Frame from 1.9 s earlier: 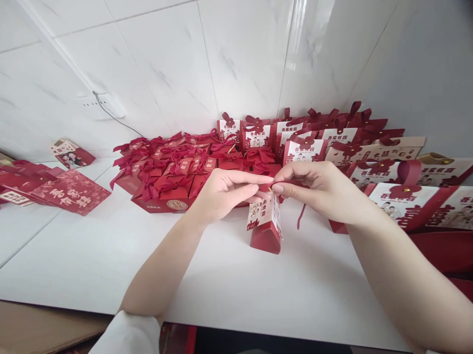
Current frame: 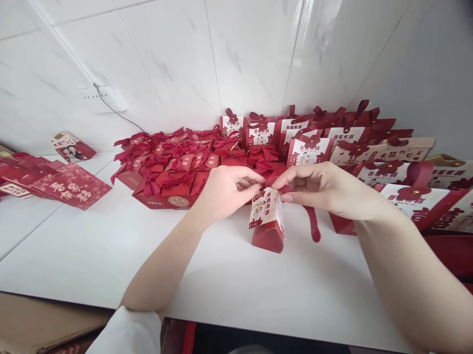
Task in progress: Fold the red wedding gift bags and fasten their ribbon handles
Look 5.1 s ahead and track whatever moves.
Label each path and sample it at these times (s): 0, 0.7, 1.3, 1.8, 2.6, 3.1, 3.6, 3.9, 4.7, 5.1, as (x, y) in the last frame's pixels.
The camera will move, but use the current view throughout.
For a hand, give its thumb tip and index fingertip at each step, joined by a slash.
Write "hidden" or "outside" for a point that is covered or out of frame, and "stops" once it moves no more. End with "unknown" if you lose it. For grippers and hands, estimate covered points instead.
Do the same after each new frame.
dark red ribbon handle: (309, 210) (303, 204) (309, 204) (280, 201) (271, 202) (272, 215) (273, 207) (281, 211) (293, 200) (305, 193)
left hand: (262, 187)/(267, 183) (259, 184)/(276, 176) (262, 185)/(277, 181) (265, 185)/(273, 180) (266, 184)/(275, 183) (276, 189)/(284, 179) (269, 181)/(277, 176) (271, 184)/(280, 179) (271, 182)/(285, 176) (277, 191)/(285, 181)
right hand: (283, 196)/(274, 190) (284, 188)/(282, 180) (286, 186)/(283, 179) (281, 188)/(281, 179) (276, 188)/(280, 178) (283, 193)/(286, 182) (287, 179)/(282, 175) (283, 184)/(283, 175) (279, 178)/(274, 180) (281, 181)/(290, 194)

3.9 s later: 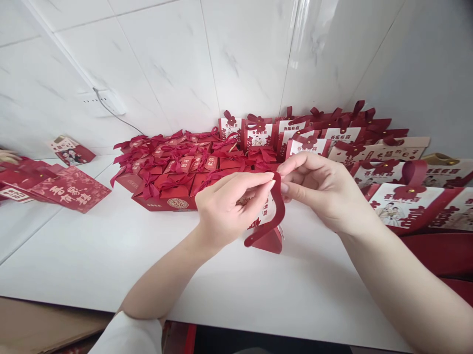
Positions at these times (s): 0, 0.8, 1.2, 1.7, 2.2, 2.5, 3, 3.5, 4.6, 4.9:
red wedding gift bag with white couple print: (268, 222) (267, 222) (265, 222) (265, 219) (267, 217) (267, 221) (271, 213) (275, 202) (280, 236) (276, 230)
dark red ribbon handle: (277, 211) (289, 201) (300, 194) (270, 163) (269, 166) (269, 166) (270, 173) (281, 178) (332, 228) (322, 220)
left hand: (268, 186)/(276, 181) (268, 183)/(281, 178) (273, 192)/(282, 182) (268, 183)/(267, 186) (268, 181)/(266, 184) (269, 182)/(267, 183) (270, 188)/(268, 187) (277, 199)/(273, 201) (309, 256)/(306, 252) (301, 248)/(298, 245)
right hand: (279, 185)/(279, 176) (275, 179)/(271, 181) (277, 182)/(287, 195) (278, 201)/(289, 213) (285, 188)/(279, 185) (282, 200)/(273, 203) (280, 197)/(277, 198) (288, 213)/(289, 219) (305, 248)/(309, 267) (319, 244)/(335, 271)

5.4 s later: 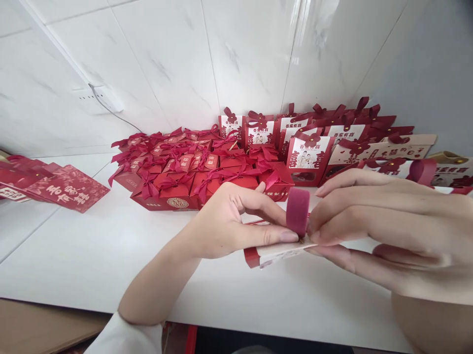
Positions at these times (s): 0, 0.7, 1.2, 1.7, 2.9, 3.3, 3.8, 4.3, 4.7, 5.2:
red wedding gift bag with white couple print: (277, 241) (288, 245) (287, 239) (279, 243) (283, 235) (286, 228) (273, 215) stops
dark red ribbon handle: (297, 210) (286, 193) (280, 192) (281, 209) (341, 228) (283, 183) (280, 181) (296, 158) (302, 168) (284, 182)
left hand: (300, 241)/(306, 233) (286, 216)/(292, 210) (283, 212)/(288, 206) (279, 223)/(288, 223) (311, 255)/(305, 250) (284, 216)/(283, 193) (275, 199)/(269, 192) (274, 200)/(278, 200) (276, 198)/(281, 195) (279, 199)/(284, 197)
right hand: (321, 238)/(322, 252) (302, 220)/(304, 216) (294, 211)/(294, 214) (303, 225)/(298, 226) (301, 247)/(300, 244) (291, 205)/(293, 206) (282, 197)/(288, 200) (290, 173)/(292, 172) (314, 154)/(314, 152) (296, 200)/(294, 184)

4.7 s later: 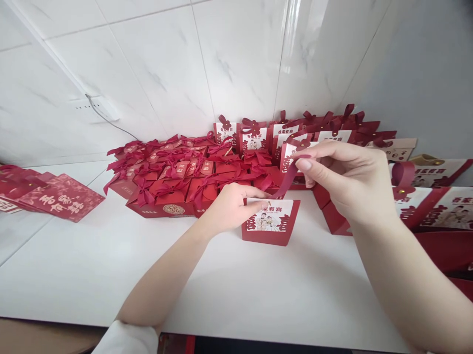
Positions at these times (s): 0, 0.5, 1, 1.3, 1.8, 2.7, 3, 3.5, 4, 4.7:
dark red ribbon handle: (290, 175) (275, 188) (272, 200) (273, 200) (275, 204) (271, 209) (270, 209) (271, 208) (273, 204) (281, 206)
left hand: (269, 204)/(274, 200) (272, 204)/(276, 202) (265, 205)/(273, 205) (265, 206)/(273, 206) (272, 203)/(279, 201) (272, 204)/(278, 202) (276, 205)/(277, 202) (276, 208)/(278, 200) (272, 206)/(278, 202) (280, 204)/(278, 207)
right hand: (300, 162)/(300, 160) (287, 205)/(285, 190) (278, 210)/(275, 207) (280, 210)/(276, 208) (284, 210)/(276, 209) (288, 212)/(281, 214) (288, 211)/(281, 213) (287, 211)/(283, 212) (288, 210)/(284, 206) (284, 215)/(284, 214)

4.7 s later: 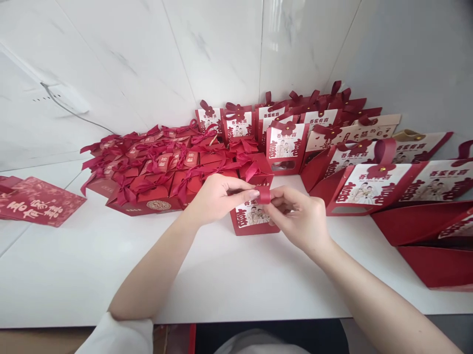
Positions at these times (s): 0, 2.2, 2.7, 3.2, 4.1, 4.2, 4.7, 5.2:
red wedding gift bag with white couple print: (254, 214) (253, 227) (248, 230) (251, 218) (255, 215) (254, 215) (259, 213) (258, 213)
dark red ribbon handle: (263, 195) (284, 205) (284, 202) (284, 199) (261, 194) (261, 193) (263, 183) (260, 180)
left hand: (260, 194)/(261, 196) (262, 208)/(266, 206) (261, 209)/(265, 206) (255, 194)/(259, 194) (258, 195)/(267, 191) (257, 195)/(266, 192) (266, 198)/(264, 205) (263, 191)/(259, 203)
right hand: (267, 203)/(266, 203) (279, 216)/(272, 209) unknown

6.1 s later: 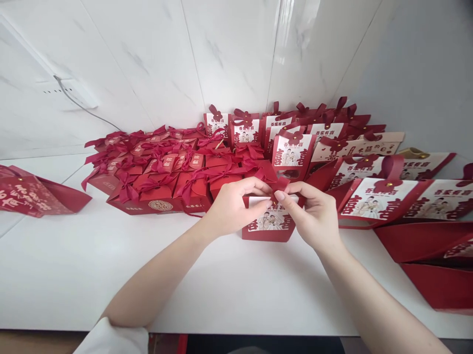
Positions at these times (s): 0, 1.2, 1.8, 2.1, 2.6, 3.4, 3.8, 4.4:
dark red ribbon handle: (276, 183) (279, 191) (277, 192) (276, 191) (276, 194) (283, 191) stops
left hand: (273, 203)/(274, 197) (273, 203)/(272, 202) (275, 204)/(274, 202) (270, 201)/(267, 203) (277, 210)/(274, 206) (270, 206)/(274, 209) (269, 208)/(276, 202) (276, 207)/(275, 198)
right hand: (278, 194)/(280, 198) (278, 204)/(275, 192) (279, 203)/(281, 190) (280, 201)/(279, 191) (279, 204)/(280, 199) (280, 205)/(281, 197) (274, 210)/(278, 207) (282, 205)/(281, 201)

